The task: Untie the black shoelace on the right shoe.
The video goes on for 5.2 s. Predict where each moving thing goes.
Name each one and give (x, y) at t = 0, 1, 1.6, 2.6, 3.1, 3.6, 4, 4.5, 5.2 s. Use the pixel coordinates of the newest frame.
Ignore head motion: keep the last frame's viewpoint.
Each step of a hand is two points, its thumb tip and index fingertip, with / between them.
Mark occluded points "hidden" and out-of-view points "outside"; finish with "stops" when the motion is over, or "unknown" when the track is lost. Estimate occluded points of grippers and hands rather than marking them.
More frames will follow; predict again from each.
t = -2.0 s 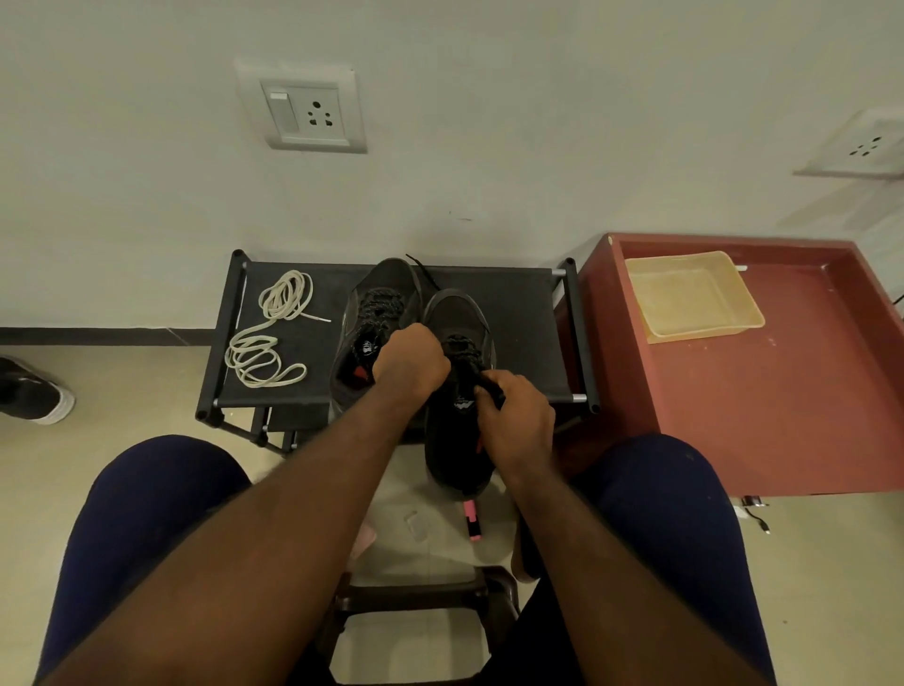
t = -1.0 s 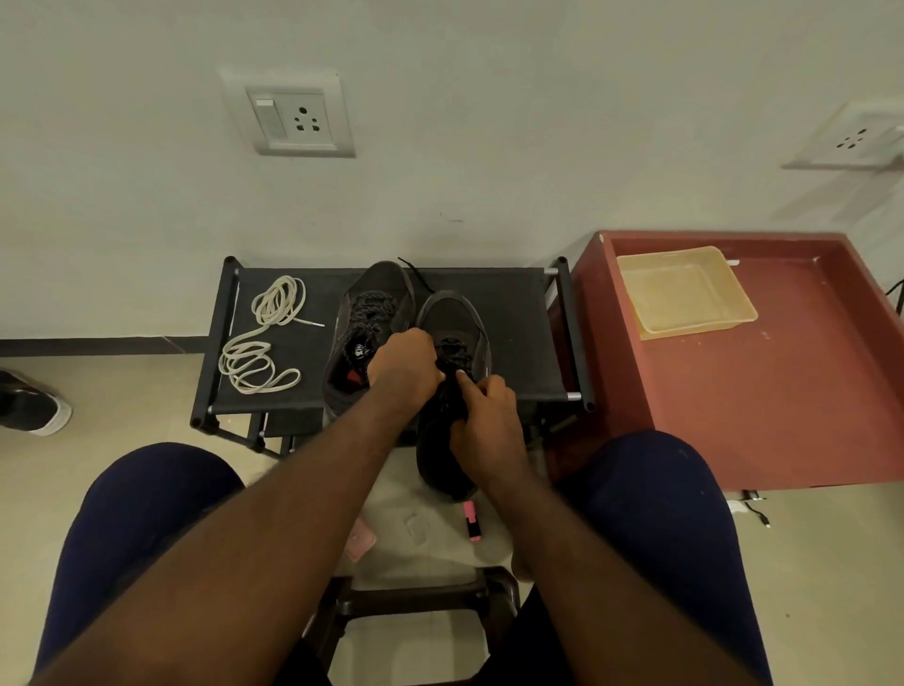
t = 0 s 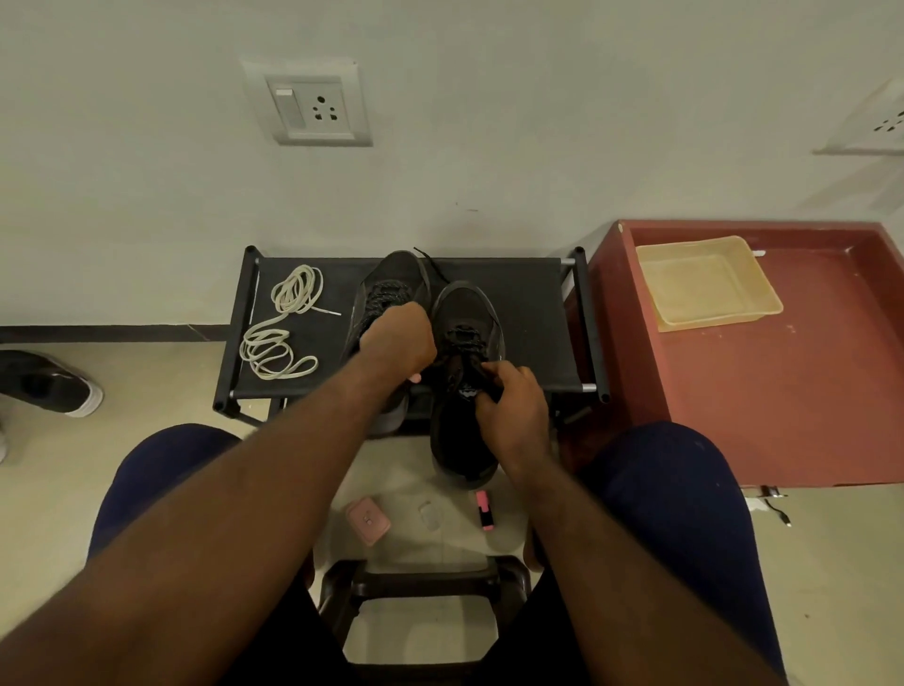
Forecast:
black shoelace: (458, 348) (476, 341) (462, 342) (455, 346) (465, 342) (457, 345) (472, 343) (464, 342) (470, 336)
left hand: (420, 345)/(421, 352) (469, 325)/(464, 330) (458, 371)/(445, 360) (452, 406)/(442, 390) (443, 419)/(446, 379) stops
right hand: (483, 394)/(482, 367) (496, 397)/(480, 383) (465, 385)/(472, 373) (464, 341)/(466, 346) (486, 337)/(478, 336) (461, 354)/(466, 349) (507, 322)/(514, 334) (458, 359)/(461, 349) (491, 340)/(486, 323)

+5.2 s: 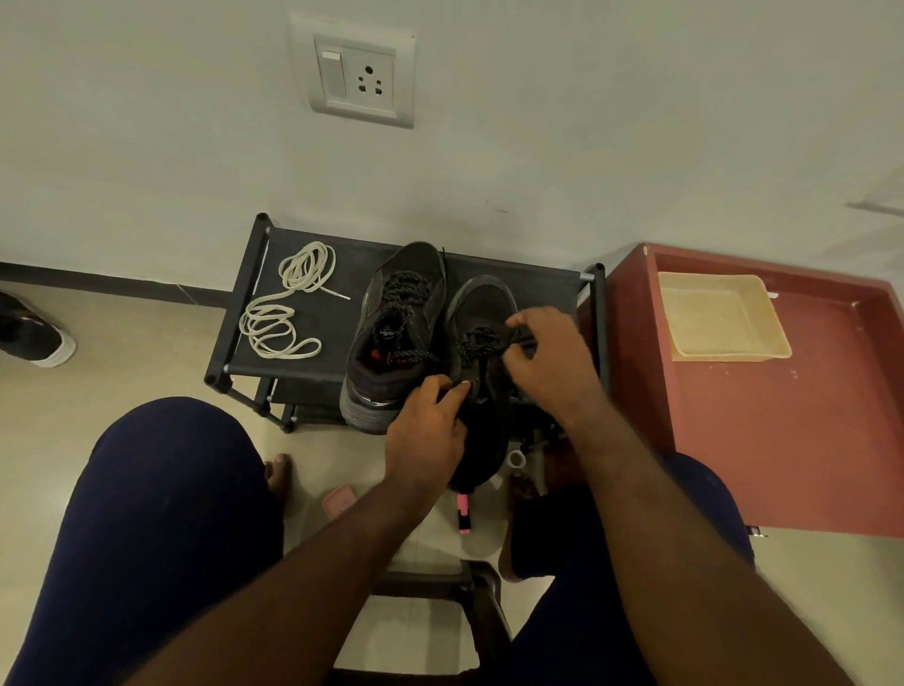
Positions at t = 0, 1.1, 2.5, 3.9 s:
left hand: (455, 424)/(462, 384) (462, 414)/(461, 362) (457, 419)/(462, 367) (487, 407)/(465, 405)
right hand: (512, 349)/(507, 331) (482, 367)/(495, 371) (489, 358)/(504, 366) (504, 382)/(487, 384)

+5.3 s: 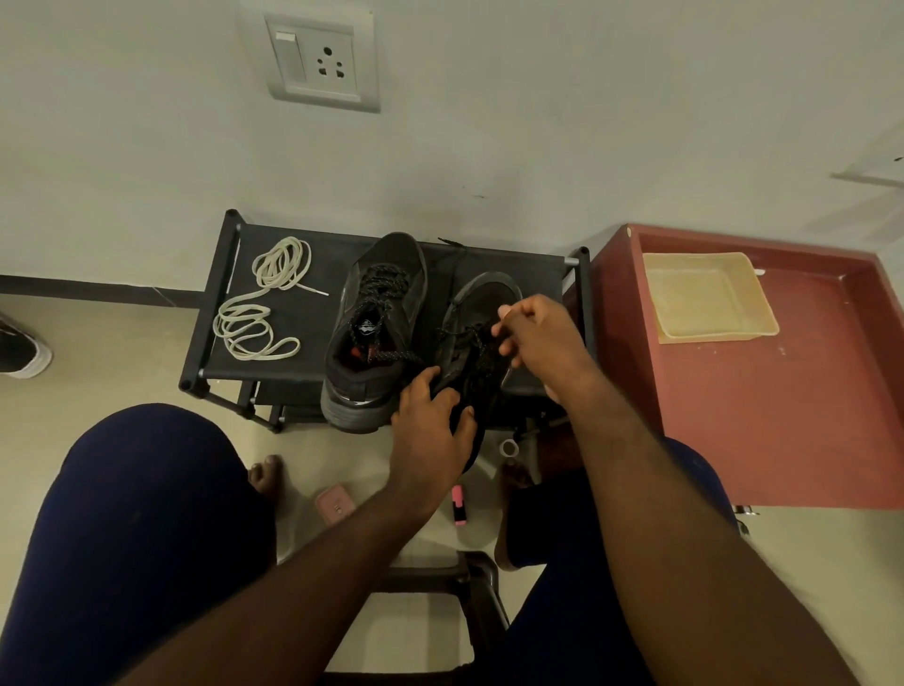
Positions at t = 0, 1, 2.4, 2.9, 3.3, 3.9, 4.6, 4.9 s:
right hand: (504, 306)/(502, 321) (496, 342)/(499, 355) (509, 319)/(517, 308) (564, 298)/(566, 292) (480, 353)/(486, 348) (514, 341)/(510, 341) (487, 349)/(490, 356) (525, 306)/(522, 320)

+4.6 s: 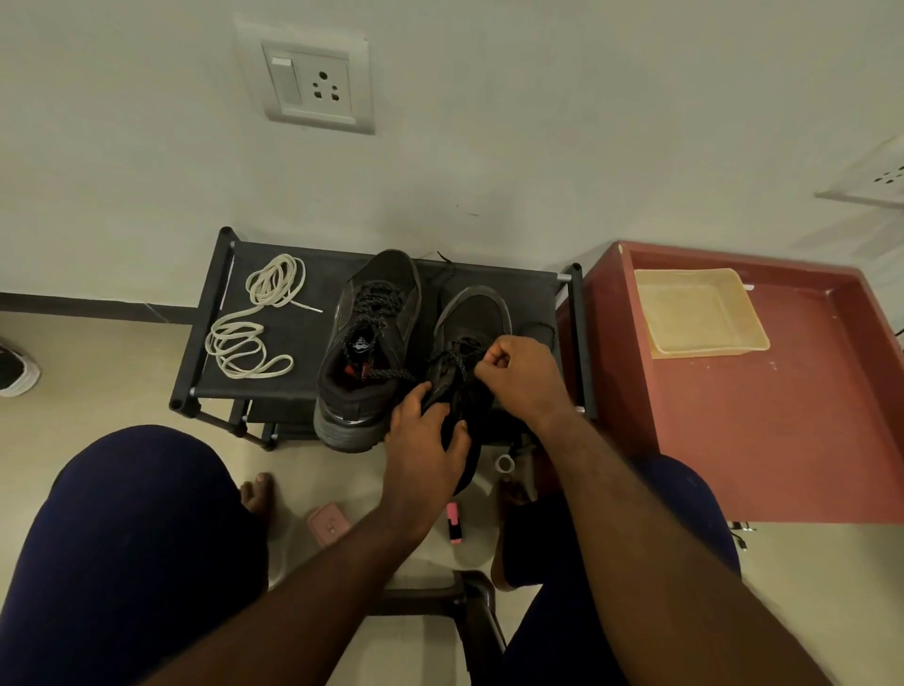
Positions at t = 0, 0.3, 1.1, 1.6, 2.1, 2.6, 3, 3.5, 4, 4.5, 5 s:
black shoelace: (465, 358) (478, 353) (466, 356) (463, 356) (468, 351) (477, 350) (470, 353) (469, 354) (467, 352) (469, 348) (501, 342)
left hand: (458, 422)/(450, 411) (459, 419)/(451, 407) (470, 422)/(457, 387) (472, 421)/(455, 380) stops
right hand: (481, 365)/(485, 372) (519, 322)/(516, 336) (477, 359)/(489, 360) (485, 340)/(498, 346) (498, 326)/(503, 345) (525, 323)/(534, 310) (482, 351)/(488, 364) (482, 353)/(489, 367) (476, 354)/(487, 361) (484, 331)/(494, 348) (559, 288)/(556, 296)

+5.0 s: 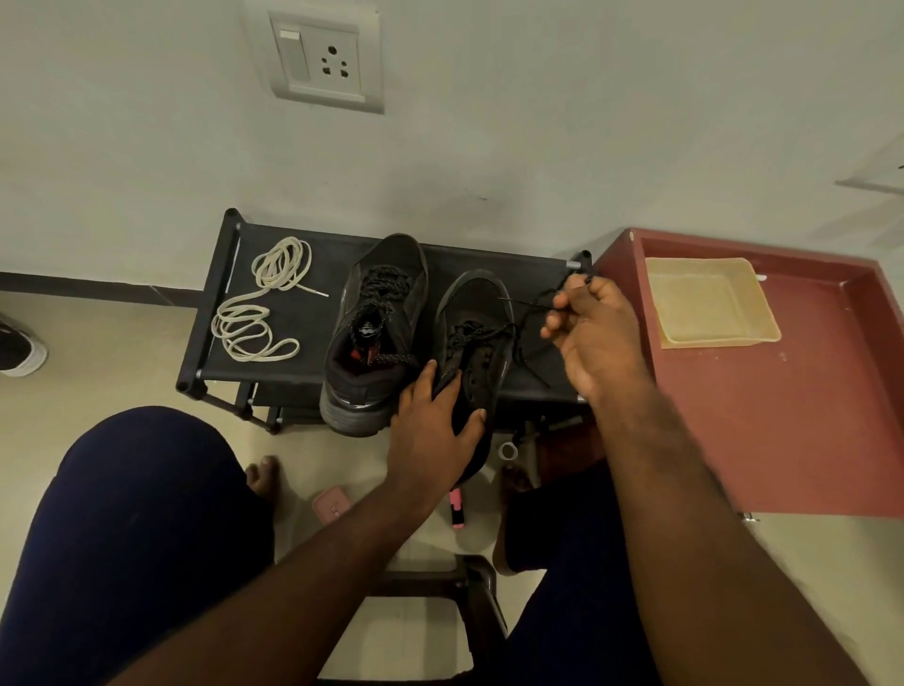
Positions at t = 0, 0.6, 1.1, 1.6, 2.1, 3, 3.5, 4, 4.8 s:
black shoelace: (511, 330) (493, 331) (498, 332) (457, 293) (474, 331) (482, 331) (464, 270) (448, 335) (457, 342)
left hand: (479, 408)/(457, 368) (455, 382)/(454, 375) (463, 326)/(451, 330) (358, 187)/(342, 174) (425, 290)/(427, 274) (476, 277)/(472, 277) (397, 218)/(406, 228) (425, 324)/(412, 292) (444, 389)/(438, 375)
right hand: (571, 276)/(568, 284) (459, 380)/(485, 360) (469, 386)/(500, 354) (475, 390)/(507, 346) (472, 391)/(504, 346) (476, 400)/(503, 342) (472, 399)/(501, 327) (466, 395)/(485, 327) (498, 325)/(495, 333)

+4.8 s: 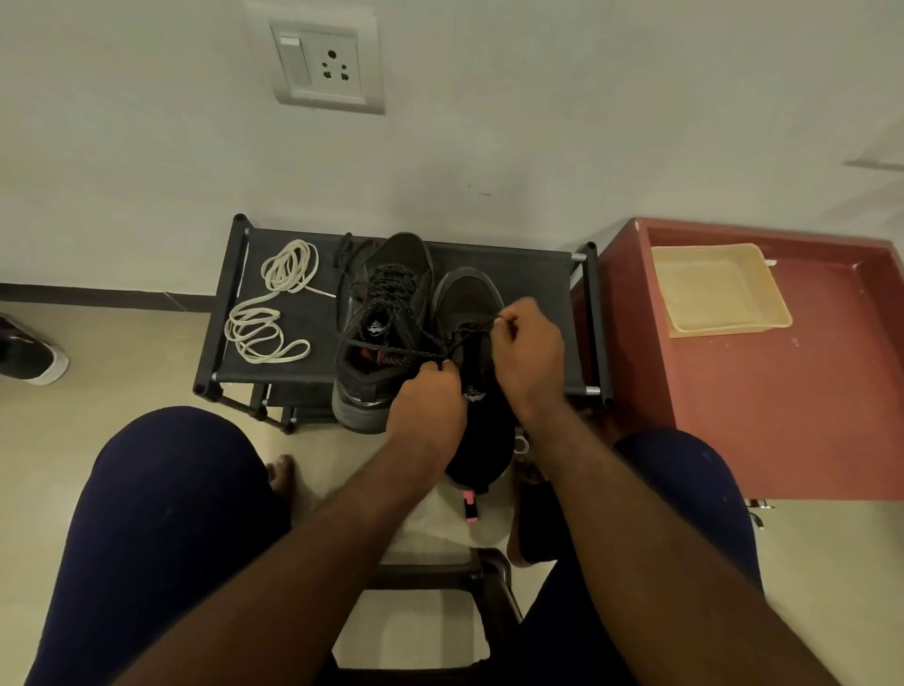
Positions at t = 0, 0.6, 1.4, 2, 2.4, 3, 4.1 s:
black shoelace: (465, 338) (452, 339) (453, 345) (496, 331) (459, 347) (513, 324) (523, 342)
left hand: (454, 384)/(447, 371) (459, 384)/(459, 343) (464, 396)/(459, 377) (470, 409)/(467, 361) (468, 410)/(470, 372) (466, 402)/(463, 357) (468, 402)/(459, 359)
right hand: (505, 319)/(502, 327) (475, 339)/(468, 317) (475, 351)/(469, 332) (565, 305)/(575, 294) (467, 342)/(461, 332) (585, 301)/(577, 296) (568, 310)/(570, 303)

